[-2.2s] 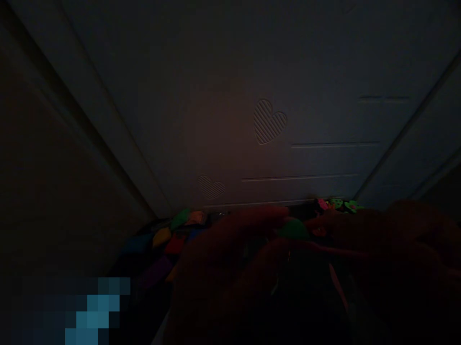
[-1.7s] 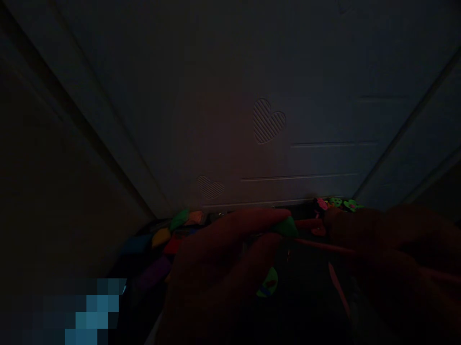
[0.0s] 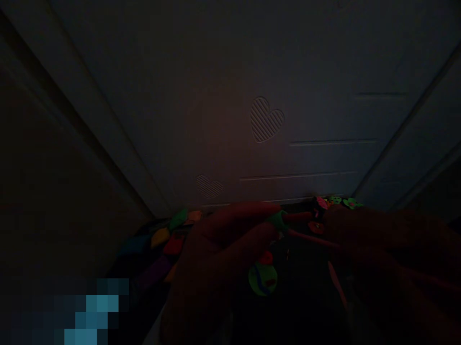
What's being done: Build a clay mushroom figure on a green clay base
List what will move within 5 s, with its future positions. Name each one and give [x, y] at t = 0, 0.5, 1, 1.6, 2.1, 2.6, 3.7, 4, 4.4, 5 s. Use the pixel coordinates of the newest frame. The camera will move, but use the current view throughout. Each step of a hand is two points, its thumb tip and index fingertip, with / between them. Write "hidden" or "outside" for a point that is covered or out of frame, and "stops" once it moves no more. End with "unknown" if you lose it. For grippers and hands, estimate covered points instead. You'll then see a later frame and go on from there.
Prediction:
green clay cap with brown stem: [281, 221] [279, 221] [272, 222] [284, 217] [278, 225] [281, 232] [292, 237] [293, 239] [293, 237] [294, 235]
thin pink sculpting tool: [367, 256] [366, 258] [383, 223] [375, 237] [374, 240] [372, 234] [372, 237] [371, 236] [372, 237] [374, 239]
left hand: [272, 222]/[273, 211] [271, 224]/[272, 213] [261, 216]/[268, 212] [270, 236]/[268, 210] [274, 238]/[273, 210] [281, 245]/[276, 219] [286, 249]/[288, 226] [288, 255]/[290, 235] [289, 256]/[291, 233] [287, 253]/[288, 220]
right hand: [368, 258]/[344, 245] [336, 268]/[346, 285] [333, 237]/[340, 222] [314, 242]/[333, 229] [310, 246]/[328, 238] [319, 252]/[332, 238] [323, 252]/[336, 243] [324, 255]/[333, 239] [318, 249]/[332, 238] [319, 249]/[334, 242]

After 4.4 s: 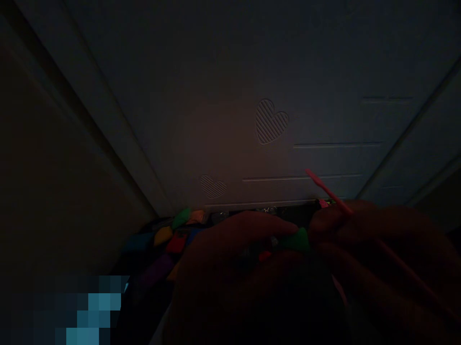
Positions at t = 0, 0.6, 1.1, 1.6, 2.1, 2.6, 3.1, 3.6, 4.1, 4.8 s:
green clay cap with brown stem: [300, 240] [300, 237] [300, 243] [295, 235] [288, 233] [280, 220] [283, 215] [285, 209] [287, 206] [238, 180]
thin pink sculpting tool: [378, 241] [378, 242] [378, 242] [373, 243] [369, 253] [367, 249] [354, 247] [354, 250] [345, 250] [336, 261]
left hand: [295, 257]/[298, 235] [293, 255]/[295, 223] [298, 261]/[307, 238] [286, 239]/[282, 223] [286, 238]/[285, 224] [278, 229]/[273, 211] [270, 215]/[268, 197] [282, 224]/[272, 197] [277, 212]/[268, 193] [235, 191]/[235, 187]
right hand: [324, 252]/[339, 242] [325, 252]/[341, 245] [329, 257]/[343, 244] [319, 254]/[333, 244] [326, 261]/[323, 249] [316, 251]/[326, 234] [306, 253]/[314, 237] [300, 247]/[314, 239] [299, 243]/[308, 239] [326, 245]/[306, 217]

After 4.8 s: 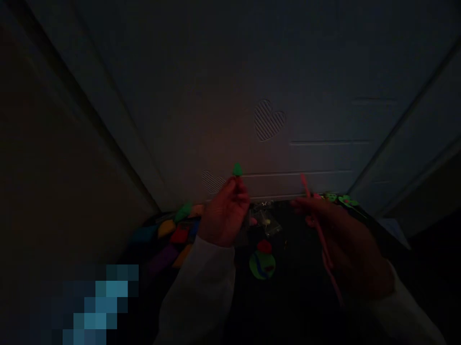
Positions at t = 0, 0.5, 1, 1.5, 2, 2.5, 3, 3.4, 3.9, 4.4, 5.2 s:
green clay cap with brown stem: [237, 172] [243, 172] [270, 187] [305, 216] [295, 215] [308, 212] [287, 216] [291, 221] [287, 210] [286, 209] [282, 209]
thin pink sculpting tool: [322, 240] [304, 267] [301, 257] stops
left hand: [234, 183]/[235, 178] [238, 184]/[238, 178] [257, 195]/[260, 193] [287, 206]/[295, 210] [287, 215]/[282, 211] [284, 214]/[287, 206] [272, 212]/[276, 206] [274, 219]/[277, 211] [272, 213]/[269, 199] [271, 210]/[270, 193] [269, 208]/[266, 194]
right hand: [314, 227]/[296, 203] [302, 258]/[300, 248] [296, 212]/[293, 193] [312, 227]/[307, 208] [301, 229]/[297, 208] [306, 223]/[304, 204] [287, 226]/[280, 204] [292, 229]/[287, 212] [295, 224]/[292, 205] [292, 222]/[289, 201] [293, 220]/[288, 203]

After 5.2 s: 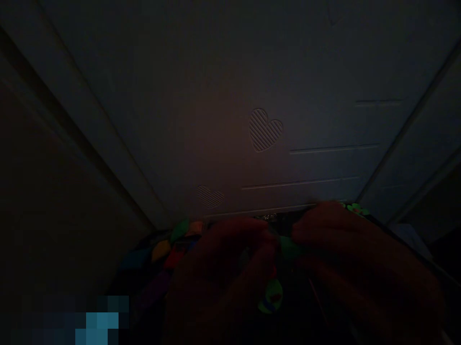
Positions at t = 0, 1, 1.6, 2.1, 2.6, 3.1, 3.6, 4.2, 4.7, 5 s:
green clay cap with brown stem: [287, 248] [288, 242] [289, 244] [292, 245] [295, 245] [296, 246] [283, 232] [281, 232] [278, 233] [276, 231]
left hand: [270, 244]/[265, 230] [279, 252]/[261, 213] [280, 246]/[265, 211] [285, 248]/[267, 210] [286, 251]/[268, 216] [293, 259]/[268, 221] [278, 230]/[254, 206] [279, 232]/[257, 203] [280, 232]/[257, 205] [284, 233]/[258, 204]
right hand: [302, 262]/[295, 240] [301, 258]/[295, 235] [299, 260]/[294, 239] [298, 255]/[294, 235] [300, 258]/[296, 241] [300, 254]/[294, 242] [296, 252]/[292, 228] [291, 245]/[281, 225] [292, 248]/[281, 231] [290, 253]/[278, 229]

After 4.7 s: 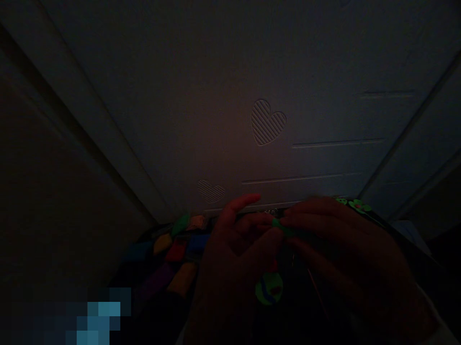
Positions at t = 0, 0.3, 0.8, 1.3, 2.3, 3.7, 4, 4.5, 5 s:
green clay cap with brown stem: [281, 227] [279, 225] [282, 230] [282, 227] [282, 228] [296, 234] [298, 234] [300, 236] [295, 230]
left hand: [282, 226]/[259, 199] [287, 227]/[261, 198] [289, 230]/[263, 197] [293, 231]/[264, 199] [290, 231]/[266, 198] [286, 235]/[259, 196] [288, 235]/[260, 195] [289, 236]/[262, 197] [284, 229]/[260, 200]
right hand: [295, 243]/[283, 225] [293, 247]/[281, 223] [299, 247]/[284, 226] [307, 249]/[290, 228] [300, 247]/[286, 228] [304, 244]/[294, 227] [306, 248]/[297, 232] [305, 251]/[298, 235] [322, 222]/[302, 217]

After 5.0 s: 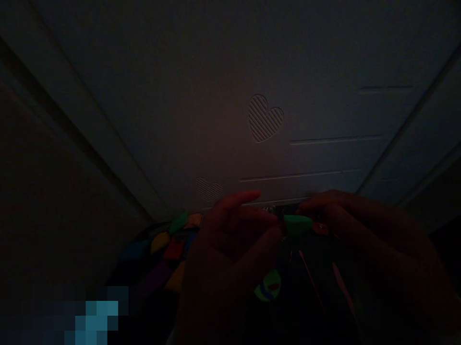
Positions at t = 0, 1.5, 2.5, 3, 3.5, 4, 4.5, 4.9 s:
green clay cap with brown stem: [294, 225] [315, 229] [294, 224] [302, 231] [303, 232] [304, 228] stops
left hand: [283, 225]/[257, 195] [313, 269]/[284, 221] [273, 226]/[251, 199] [275, 230]/[257, 202] [276, 231]/[258, 204] [280, 236]/[260, 206] [285, 238]/[269, 208] [286, 239]/[272, 209]
right hand: [321, 217]/[301, 212] [321, 224]/[312, 227] [316, 236]/[308, 208] [307, 249]/[302, 219] [301, 240]/[290, 212] [303, 242]/[296, 215] [303, 238]/[298, 228] [303, 233]/[300, 228]

